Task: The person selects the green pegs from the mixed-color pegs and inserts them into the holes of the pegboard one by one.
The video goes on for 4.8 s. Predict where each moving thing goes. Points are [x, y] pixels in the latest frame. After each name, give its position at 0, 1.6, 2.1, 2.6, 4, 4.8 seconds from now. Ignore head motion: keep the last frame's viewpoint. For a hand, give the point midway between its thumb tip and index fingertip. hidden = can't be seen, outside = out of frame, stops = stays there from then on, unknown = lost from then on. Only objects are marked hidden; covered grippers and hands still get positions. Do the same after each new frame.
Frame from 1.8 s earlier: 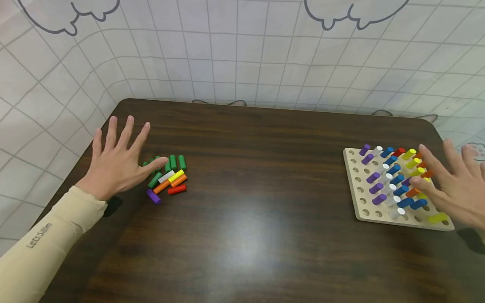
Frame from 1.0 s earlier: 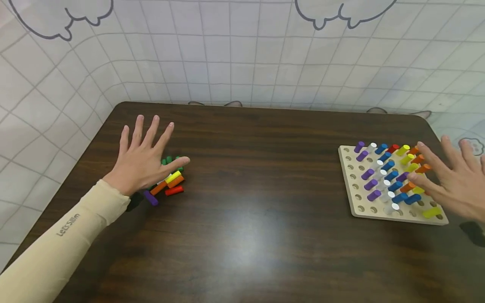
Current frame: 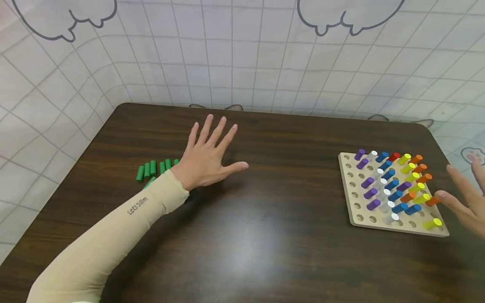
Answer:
wooden pegboard with colored pegs: [390, 193] [390, 193] [379, 192] [372, 191] [339, 186] hidden
right hand: [437, 173] [413, 195] [408, 196] [401, 195] [364, 186] unknown

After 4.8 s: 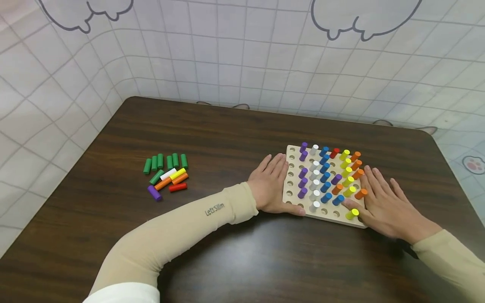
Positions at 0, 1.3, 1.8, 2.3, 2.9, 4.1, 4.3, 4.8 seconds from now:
wooden pegboard with colored pegs: hidden [298, 180] [289, 177] hidden hidden [267, 178] stops

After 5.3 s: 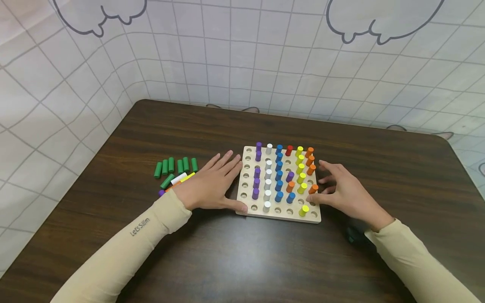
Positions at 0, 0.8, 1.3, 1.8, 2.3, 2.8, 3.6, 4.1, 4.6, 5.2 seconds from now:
green peg: [158, 170] [158, 170] [158, 170] [158, 170] [158, 170] [159, 168] [160, 169] [158, 169] [160, 153] [169, 143]
left hand: [244, 183] [197, 134] [176, 137] [169, 154] [165, 161] [164, 165] [164, 170] [161, 167] [161, 154] [171, 143]

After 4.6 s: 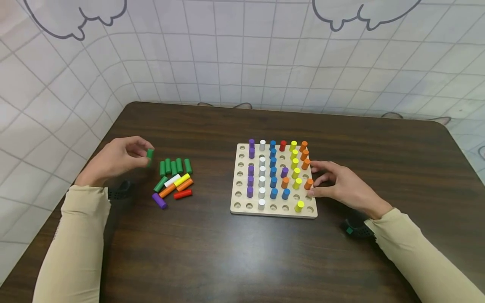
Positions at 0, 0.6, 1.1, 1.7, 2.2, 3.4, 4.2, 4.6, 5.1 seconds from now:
green peg: [150, 156] [158, 146] [166, 136] [183, 126] [196, 118] [228, 118] [243, 128] [240, 131] [241, 135]
left hand: [153, 156] [162, 145] [171, 135] [186, 126] [199, 117] [228, 119] [242, 128] [241, 130] [240, 136]

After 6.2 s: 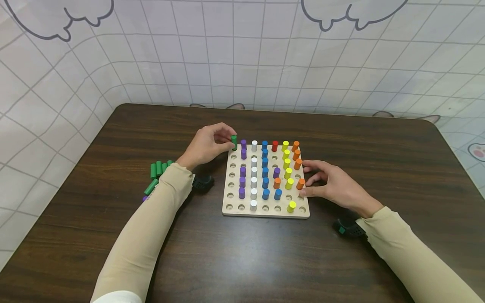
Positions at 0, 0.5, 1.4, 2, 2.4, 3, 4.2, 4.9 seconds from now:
left hand: [234, 142] [234, 143] [234, 144] [231, 139] [217, 133] [191, 134] [160, 155] [156, 162]

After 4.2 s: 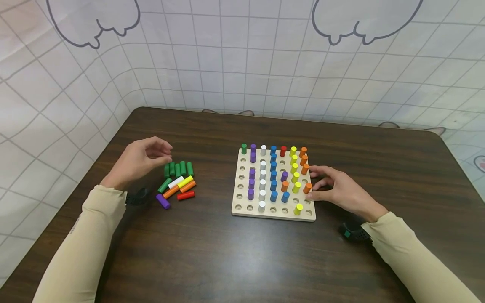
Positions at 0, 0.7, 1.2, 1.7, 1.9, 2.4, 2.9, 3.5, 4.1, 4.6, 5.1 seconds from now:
green peg: [167, 171] [167, 171] [167, 171] [167, 169] [167, 170] [163, 171] [164, 171] [165, 171] [165, 169] [167, 167] [176, 160]
left hand: [173, 155] [170, 163] [169, 166] [172, 168] [171, 168] [167, 169] [169, 170] [169, 170] [169, 167] [170, 165] [180, 159]

